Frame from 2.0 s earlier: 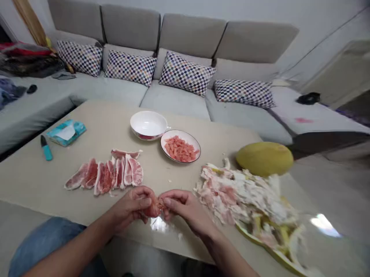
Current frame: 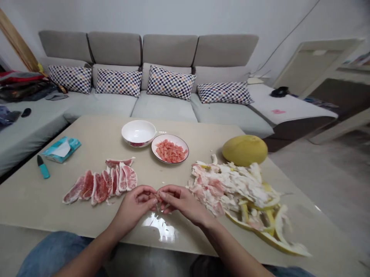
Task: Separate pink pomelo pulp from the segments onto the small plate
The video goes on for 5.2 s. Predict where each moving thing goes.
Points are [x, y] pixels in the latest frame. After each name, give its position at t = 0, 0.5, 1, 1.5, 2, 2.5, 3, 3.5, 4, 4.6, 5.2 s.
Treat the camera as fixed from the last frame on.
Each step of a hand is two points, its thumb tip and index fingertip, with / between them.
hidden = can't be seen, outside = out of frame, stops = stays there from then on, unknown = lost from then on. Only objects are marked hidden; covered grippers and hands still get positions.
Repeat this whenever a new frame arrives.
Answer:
small piece of pink pomelo pulp: [158, 199] [174, 194] [173, 183] [157, 189] [153, 182] [157, 187] [155, 186] [154, 184] [156, 188] [156, 190] [157, 193]
left hand: [158, 198]/[156, 194] [176, 195]/[171, 190] [174, 188]/[168, 185] [160, 184]/[156, 183] [154, 181]/[153, 178] [158, 188]/[157, 186] [157, 187]/[157, 183] [157, 186]/[155, 180] [157, 187]/[155, 183] [155, 188]/[156, 183] [159, 193]/[158, 190]
right hand: [160, 194]/[156, 198] [178, 185]/[173, 187] [183, 177]/[175, 176] [176, 166]/[168, 167] [167, 171]/[163, 166] [161, 187]/[160, 189] [172, 156]/[171, 155] [160, 181]/[155, 181] [160, 186]/[161, 191] [161, 190]/[160, 197] [161, 190]/[161, 197]

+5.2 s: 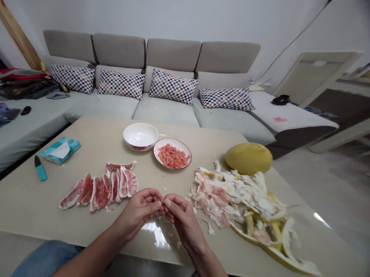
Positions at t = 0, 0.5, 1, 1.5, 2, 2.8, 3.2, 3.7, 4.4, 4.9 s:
small piece of pink pomelo pulp: [161, 203] [158, 195] [162, 197] [171, 157] [180, 152] hidden hidden hidden hidden hidden
pink pomelo segment piece with white membrane: hidden hidden hidden [144, 205] [144, 205] [144, 205] [150, 206] [159, 207] [180, 228] [179, 230]
left hand: [163, 203]/[162, 199] [154, 193]/[158, 188] [157, 196]/[161, 190] [173, 158]/[173, 155] [184, 152]/[183, 148] unknown
right hand: [166, 200]/[165, 207] [175, 196]/[172, 199] [228, 197]/[235, 209] [241, 205]/[236, 200] [254, 214]/[244, 209] [246, 216]/[233, 213] [233, 216]/[223, 209] [199, 222]/[191, 216] [190, 220]/[184, 223] [187, 226]/[184, 224]

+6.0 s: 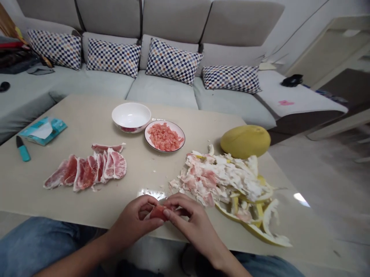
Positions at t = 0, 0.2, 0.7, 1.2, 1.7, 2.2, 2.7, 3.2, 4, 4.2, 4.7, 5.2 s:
pink pomelo segment piece with white membrane: [158, 213] [155, 211] [155, 213] [154, 211] [155, 206] [151, 201] [142, 190] [148, 203] [146, 204] [145, 204] [143, 202] [144, 200]
left hand: [164, 223]/[161, 209] [162, 217]/[160, 211] [160, 218]/[163, 213] [160, 216]/[162, 212] [157, 210]/[156, 203] [152, 202]/[153, 200] [147, 195]/[146, 191] [154, 210]/[153, 200] [153, 212]/[154, 203] [154, 211]/[155, 205] [153, 208]/[153, 202] [152, 206]/[151, 199]
right hand: [164, 210]/[161, 207] [162, 214]/[161, 207] [164, 210]/[161, 212] [168, 203]/[164, 206] [179, 193]/[169, 199] [176, 179]/[170, 183] [172, 145]/[169, 142] [156, 212]/[157, 200] [158, 210]/[155, 205] [158, 208]/[156, 205] [157, 209]/[155, 201] [162, 197]/[158, 199]

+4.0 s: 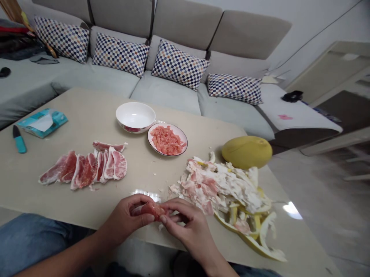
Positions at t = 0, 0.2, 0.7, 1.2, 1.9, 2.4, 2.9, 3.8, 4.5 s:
pink pomelo segment piece with white membrane: [150, 210] [149, 210] [147, 208] [148, 206] [146, 200] [141, 191] [142, 196] [142, 200] [142, 202]
left hand: [155, 218]/[155, 209] [156, 217]/[157, 211] [155, 214]/[155, 207] [153, 212]/[153, 203] [150, 203]/[150, 199] [142, 193]/[146, 190] [147, 199]/[147, 194] [148, 204]/[148, 197] [149, 206]/[149, 200]
right hand: [160, 216]/[157, 211] [160, 214]/[158, 211] [159, 215]/[157, 207] [165, 203]/[160, 204] [174, 192]/[167, 196] [177, 145]/[174, 143] [156, 177]/[158, 180] [157, 194]/[152, 194] [162, 186]/[158, 190]

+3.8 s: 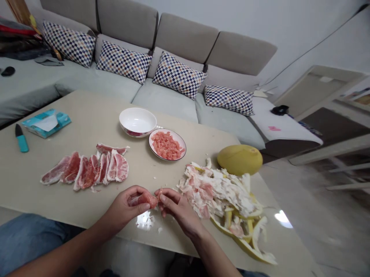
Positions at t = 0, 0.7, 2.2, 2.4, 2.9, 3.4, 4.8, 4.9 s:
pink pomelo segment piece with white membrane: [146, 201] [145, 203] [137, 186] stops
left hand: [151, 205]/[150, 199] [152, 207]/[152, 202] [148, 204]/[152, 211] [149, 204]/[152, 213] [147, 199]/[152, 199] [142, 191]/[145, 190] [136, 181]/[144, 184] [134, 179]/[145, 181]
right hand: [160, 196]/[154, 196] [164, 188]/[160, 192] [155, 189]/[152, 197] [154, 188]/[152, 193] [160, 187]/[156, 188] [169, 156]/[168, 156] [171, 151]/[170, 151] [173, 146]/[172, 145]

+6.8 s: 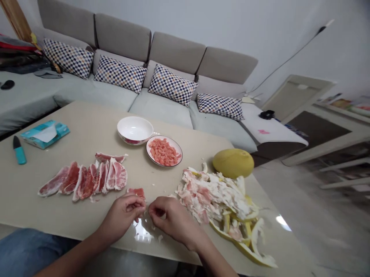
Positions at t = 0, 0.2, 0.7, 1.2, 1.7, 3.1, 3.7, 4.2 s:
pink pomelo segment piece with white membrane: [136, 193] [136, 193] [136, 193] [136, 193] hidden [156, 216] [158, 222] [159, 222]
left hand: [146, 207]/[145, 211] [147, 210]/[148, 214] [151, 220]/[156, 223] [200, 211]/[211, 207] [154, 195]/[157, 183] [169, 230]/[163, 203] [168, 227]/[168, 221] [167, 227]/[166, 222]
right hand: [156, 214]/[150, 219] [164, 192]/[160, 196] [181, 158]/[179, 158] [221, 193]/[217, 195] [219, 197]/[212, 196] [170, 225]/[168, 218] [171, 225]/[169, 219] [175, 222]/[170, 220]

